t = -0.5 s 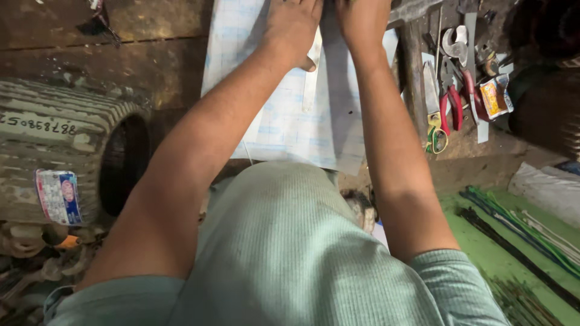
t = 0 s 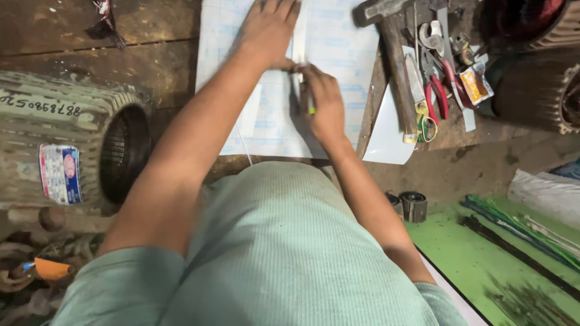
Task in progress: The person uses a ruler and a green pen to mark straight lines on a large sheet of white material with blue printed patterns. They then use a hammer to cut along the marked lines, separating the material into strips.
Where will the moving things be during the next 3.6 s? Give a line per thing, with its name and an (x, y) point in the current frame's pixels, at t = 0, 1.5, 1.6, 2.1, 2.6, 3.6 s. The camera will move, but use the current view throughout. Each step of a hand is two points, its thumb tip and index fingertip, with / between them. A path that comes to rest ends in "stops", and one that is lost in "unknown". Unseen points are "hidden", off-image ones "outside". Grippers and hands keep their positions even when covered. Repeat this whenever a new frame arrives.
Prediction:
large white sheet with blue print: (283, 81) (303, 96) (306, 87) stops
brass-handled scissors: (420, 104) (420, 104) (420, 104) (455, 104) (376, 159) (393, 151)
translucent white sheet piece: hidden hidden hidden (363, 112) (382, 85) (410, 101)
narrow cream ruler strip: (298, 47) (338, 126) (338, 126) (338, 126) (338, 126) hidden
left hand: (296, 71)/outside (285, 121)/(286, 116) (309, 125)/(306, 117) (363, 163)/(351, 137) (386, 164)/(376, 150) (401, 177)/(391, 140)
right hand: (304, 86)/(302, 64) (409, 128)/(429, 116) (410, 128)/(433, 111) (442, 149)/(434, 142) (387, 222)/(372, 197) (387, 195)/(380, 186)

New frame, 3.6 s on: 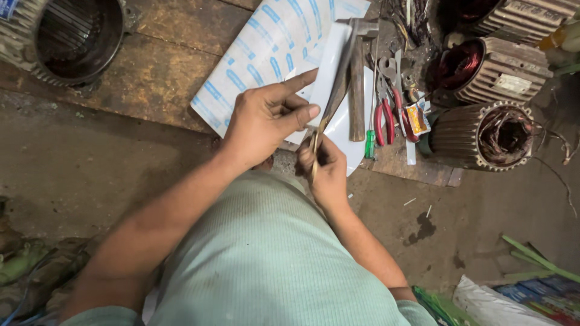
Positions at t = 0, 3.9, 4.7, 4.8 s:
brass-handled scissors: (323, 125) (330, 113) stops
translucent white sheet piece: (341, 63) (307, 100) stops
translucent white strip: hidden hidden (238, 113) (252, 116)
left hand: (313, 113)/(312, 75) (112, 141)/(117, 138) (232, 101)/(241, 98) (247, 102)/(251, 100)

